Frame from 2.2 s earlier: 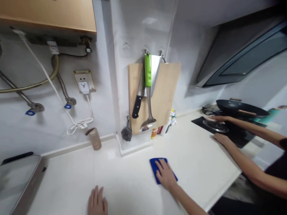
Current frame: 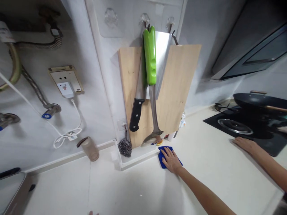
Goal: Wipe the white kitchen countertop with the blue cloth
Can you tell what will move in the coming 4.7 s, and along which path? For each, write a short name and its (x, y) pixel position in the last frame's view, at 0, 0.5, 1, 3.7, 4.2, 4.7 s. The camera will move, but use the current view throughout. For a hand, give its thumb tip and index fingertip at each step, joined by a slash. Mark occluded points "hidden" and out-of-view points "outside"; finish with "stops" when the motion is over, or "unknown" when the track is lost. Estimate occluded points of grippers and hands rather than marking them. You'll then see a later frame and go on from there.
blue cleaning cloth: (169, 157) (170, 159) (155, 188) (173, 170) (170, 151) (166, 179)
right hand: (163, 158)/(161, 150) (165, 160)/(164, 152) (147, 193)/(148, 178) (167, 171)/(167, 160) (166, 152)/(163, 145) (159, 181)/(159, 168)

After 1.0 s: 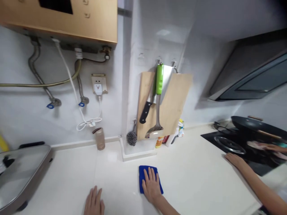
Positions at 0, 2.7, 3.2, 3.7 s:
blue cleaning cloth: (149, 179) (167, 168) (166, 154) (159, 173)
right hand: (142, 181)/(144, 170) (162, 167)/(162, 159) (162, 153)/(161, 148) (153, 174)/(154, 165)

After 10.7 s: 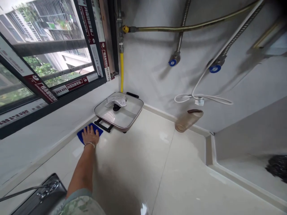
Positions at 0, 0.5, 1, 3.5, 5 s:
blue cleaning cloth: (90, 134) (67, 166) (108, 185) (196, 175) (149, 172)
left hand: (97, 130)/(91, 126) (77, 157)/(68, 155) (114, 188)/(111, 171) (205, 187)/(208, 173) (158, 177)/(155, 162)

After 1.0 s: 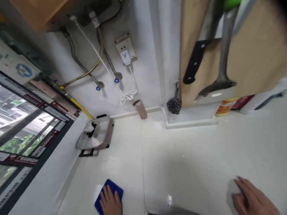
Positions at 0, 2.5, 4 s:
blue cleaning cloth: (109, 196) (161, 143) (133, 164)
left hand: (115, 194)/(107, 184) (168, 147)/(167, 137) (140, 163)/(135, 154)

